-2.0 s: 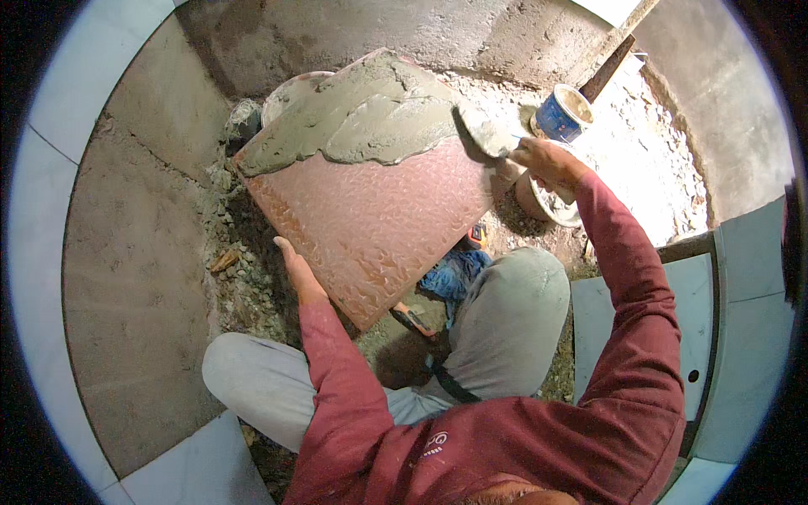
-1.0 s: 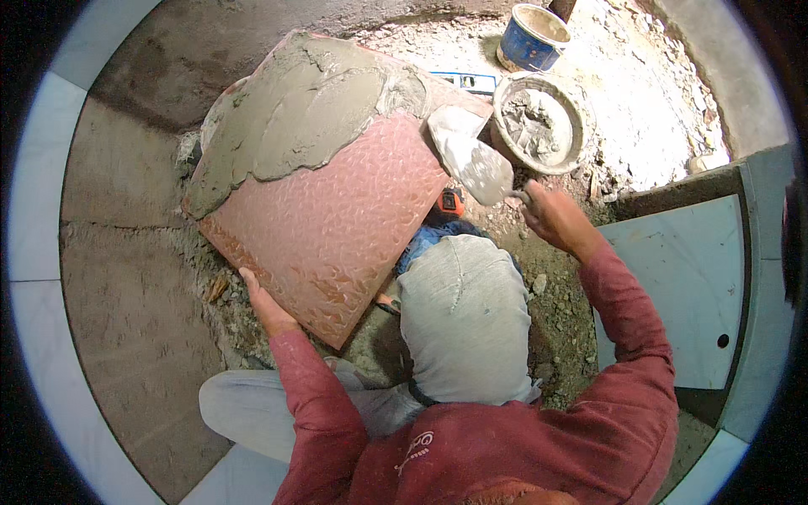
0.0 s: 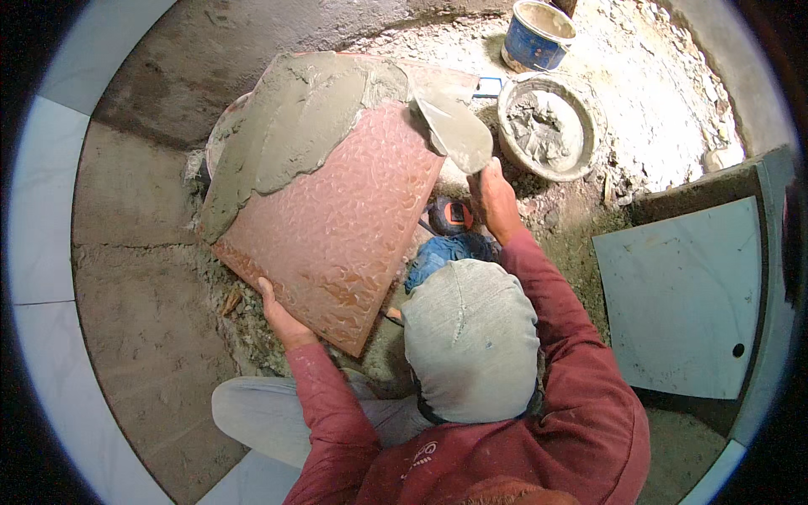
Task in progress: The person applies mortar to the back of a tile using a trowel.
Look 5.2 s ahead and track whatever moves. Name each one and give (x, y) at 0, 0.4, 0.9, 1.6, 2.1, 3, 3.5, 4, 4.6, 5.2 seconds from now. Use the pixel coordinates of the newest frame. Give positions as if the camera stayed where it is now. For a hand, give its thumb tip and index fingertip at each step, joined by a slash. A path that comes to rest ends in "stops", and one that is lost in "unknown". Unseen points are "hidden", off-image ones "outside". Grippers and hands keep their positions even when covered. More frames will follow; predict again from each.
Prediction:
steel trowel with wooden handle: (463, 141) (568, 176) (488, 92) (471, 108) (452, 93) (502, 131) (568, 87) (572, 143) (564, 155) (574, 103)
large square tile with terracotta back: (328, 192) (335, 190) (332, 188) (329, 188) (322, 188) (332, 187) (342, 180) (336, 185) (341, 184) (329, 189)
left hand: (263, 276)/(278, 259) (263, 274)/(280, 257) (264, 275)/(281, 256) (266, 274)/(287, 254) (262, 276)/(281, 254) (258, 283)/(282, 260) (250, 287)/(274, 265) (256, 284)/(279, 261) stops
right hand: (484, 179)/(487, 166) (556, 220)/(565, 208) (537, 127)/(543, 111) (500, 106)/(505, 137) (491, 111)/(502, 100) (556, 141)/(560, 130) (584, 94)/(590, 92) (604, 160)/(603, 155) (578, 156)/(582, 164) (605, 123)/(605, 136)

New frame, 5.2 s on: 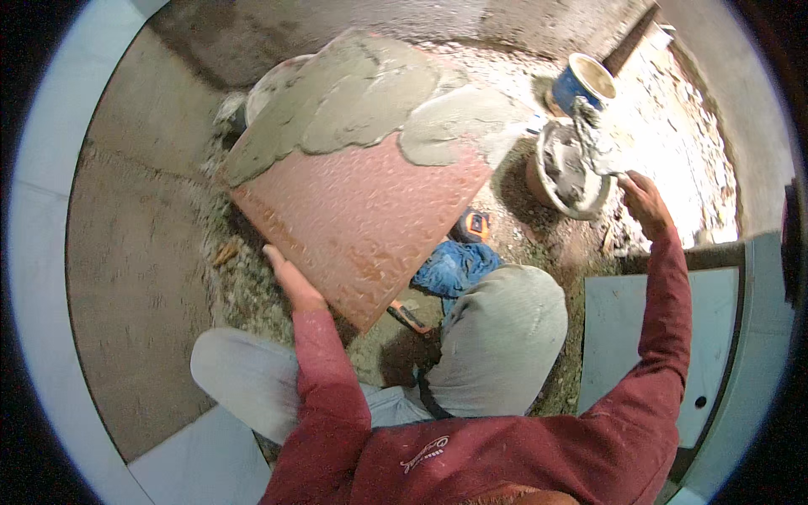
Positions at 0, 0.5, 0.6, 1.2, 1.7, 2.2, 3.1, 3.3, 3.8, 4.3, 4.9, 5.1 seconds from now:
steel trowel with wooden handle: (600, 154) (463, 97) (456, 106) (440, 149) (364, 137) (407, 205) (310, 154) (313, 150) (298, 168) (312, 160) (500, 179) (590, 132)
large square tile with terracotta back: (360, 170) (353, 169) (353, 172) (342, 177) (350, 174) (337, 182) (338, 182) (339, 181) (334, 183) (339, 184) (354, 174) (364, 171)
left hand: (265, 247)/(288, 228) (267, 241)/(293, 219) (268, 242)/(297, 219) (272, 246)/(301, 218) (272, 243)/(300, 216) (270, 245)/(301, 218) (274, 244)/(303, 214) (273, 245)/(302, 215) (275, 246)/(305, 216) (283, 242)/(296, 215) (267, 245)/(291, 220) (262, 244)/(286, 219)
right hand: (621, 177)/(618, 189) (512, 131)/(513, 119) (511, 132)/(510, 120) (467, 164)/(477, 178) (410, 133)/(403, 121) (465, 187)/(464, 176) (323, 146)/(346, 137) (325, 136)/(347, 128) (315, 156)/(333, 143) (338, 150)/(359, 142) (539, 181)/(547, 163) (628, 156)/(632, 148)

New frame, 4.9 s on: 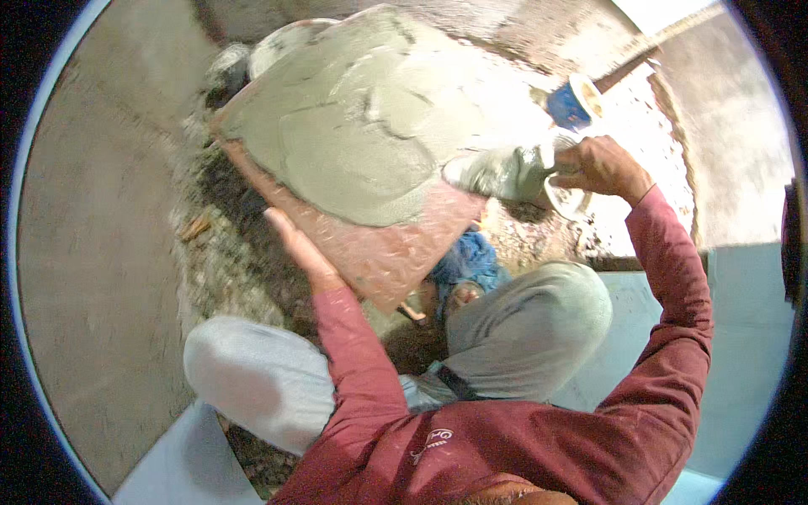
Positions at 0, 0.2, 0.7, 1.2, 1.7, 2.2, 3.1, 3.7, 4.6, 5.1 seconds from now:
steel trowel with wooden handle: (520, 174) (593, 145) (568, 163) (565, 192) (566, 193) (593, 165) (482, 161) (486, 215) (499, 178) (496, 217)
left hand: (261, 218)/(284, 193) (258, 216)/(281, 191) (250, 218)/(271, 194) (255, 215)/(277, 192) (249, 219)/(267, 197) (265, 210)/(281, 192) (269, 208)/(280, 188) (279, 203)/(277, 185) (272, 207)/(285, 185) (273, 207)/(285, 185)
right hand: (558, 181)/(563, 166) (623, 170)/(626, 164) (591, 183)/(590, 180) (578, 212)/(578, 208) (583, 197)/(584, 209) (608, 197)/(598, 193) (500, 207)/(507, 184) (494, 265)/(503, 239) (533, 217)/(525, 210) (539, 252)/(550, 241)

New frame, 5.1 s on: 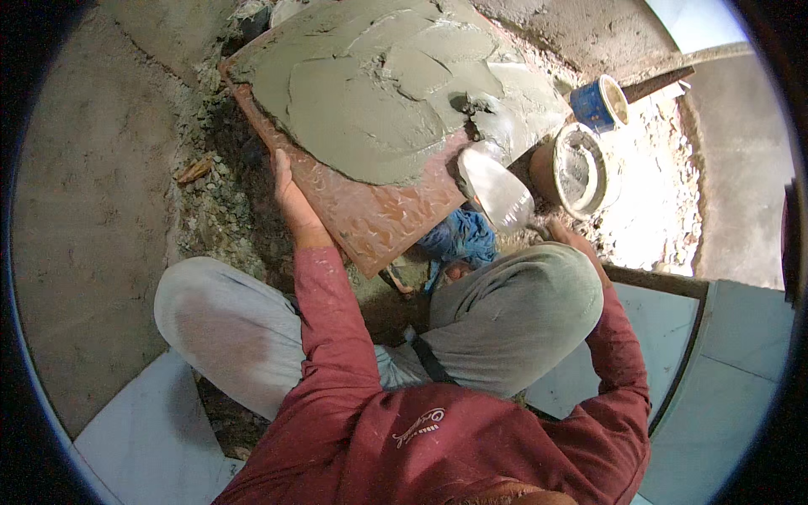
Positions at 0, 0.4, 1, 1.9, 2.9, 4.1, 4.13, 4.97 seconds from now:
steel trowel with wooden handle: (505, 199) (572, 162) (484, 173) (442, 189) (343, 77) (441, 127) (433, 114) (468, 167)
large square tile with terracotta back: (385, 111) (373, 107) (382, 110) (383, 104) (366, 103) (361, 117) (366, 118) (373, 121)
left hand: (277, 152)/(293, 133) (272, 160)/(292, 137) (276, 159)/(298, 133) (271, 178)/(305, 139) (284, 157)/(317, 132) (280, 182)/(297, 162) (278, 183)/(293, 162) (279, 171)/(297, 151)
right hand: (543, 244)/(556, 235) (602, 196)/(598, 204) (534, 221)/(534, 213) (502, 221)/(494, 203) (389, 75)/(394, 58) (489, 88)/(494, 71) (486, 81)/(493, 63) (537, 185)/(536, 166)

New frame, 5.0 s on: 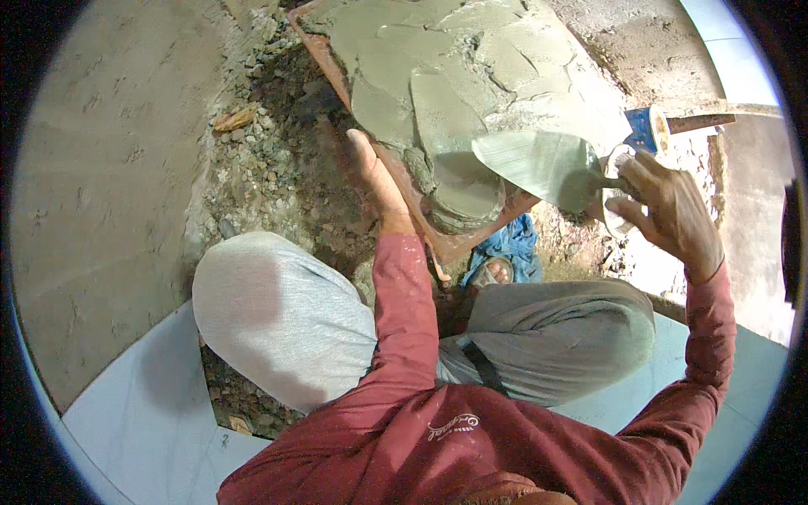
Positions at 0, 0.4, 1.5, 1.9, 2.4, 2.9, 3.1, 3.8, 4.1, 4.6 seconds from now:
steel trowel with wooden handle: (558, 172) (564, 185) (621, 134) (636, 154) (624, 135) (549, 146) (570, 125) (629, 134) (628, 188) (643, 188)
large square tile with terracotta back: (454, 104) (460, 99) (470, 93) (471, 94) (477, 92) (455, 89) (457, 101) (475, 99) (463, 95) (455, 91)
left hand: (346, 133)/(364, 116) (345, 134)/(361, 120) (335, 133)/(357, 115) (339, 132)/(365, 111) (349, 130)/(369, 109) (338, 143)/(350, 122) (346, 136)/(367, 119) (347, 123)/(353, 111) (336, 126)/(338, 115) (323, 129)/(342, 118)
right hand: (617, 203)/(618, 185) (612, 237)/(624, 223) (634, 174)/(643, 172) (664, 176)/(657, 200) (643, 149)/(631, 170) (597, 176)/(601, 162) (616, 169)/(619, 155) (638, 170)/(635, 172) (636, 223)/(632, 215) (656, 212)/(656, 211)

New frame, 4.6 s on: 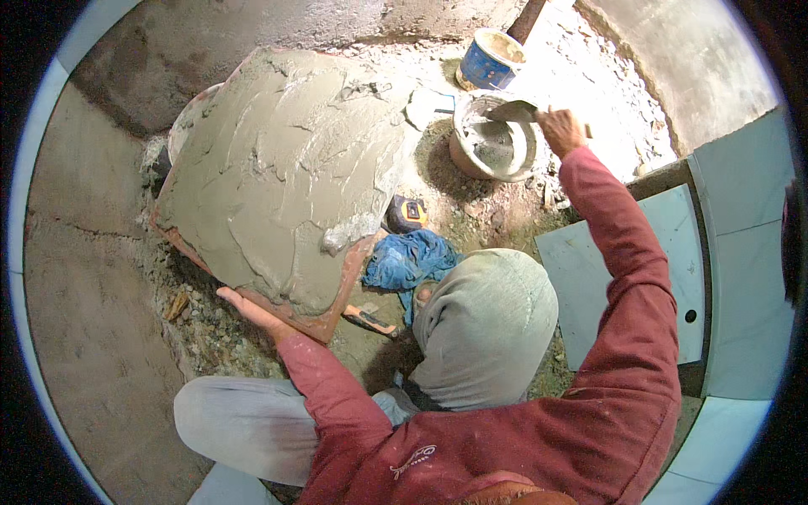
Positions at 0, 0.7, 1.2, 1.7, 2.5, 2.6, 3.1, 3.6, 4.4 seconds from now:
steel trowel with wooden handle: (518, 112) (520, 153) (516, 158) (507, 161) (386, 69) (303, 74) (214, 116) (225, 113) (253, 67)
large square tile with terracotta back: (288, 187) (295, 182) (294, 187) (285, 187) (275, 195) (280, 196) (269, 202) (269, 201) (271, 194)
left hand: (216, 291)/(232, 267) (221, 287)/(227, 271) (221, 289)/(230, 274) (225, 296)/(231, 273) (236, 285)/(240, 262) (238, 283)/(244, 259) stops
right hand: (545, 121)/(545, 120) (546, 154)/(549, 155) (537, 161)/(539, 160) (528, 163)/(525, 169) (445, 80)/(448, 81) (364, 90)/(367, 71) (254, 102)/(249, 93) (266, 85)/(258, 83) (310, 69)/(300, 59)

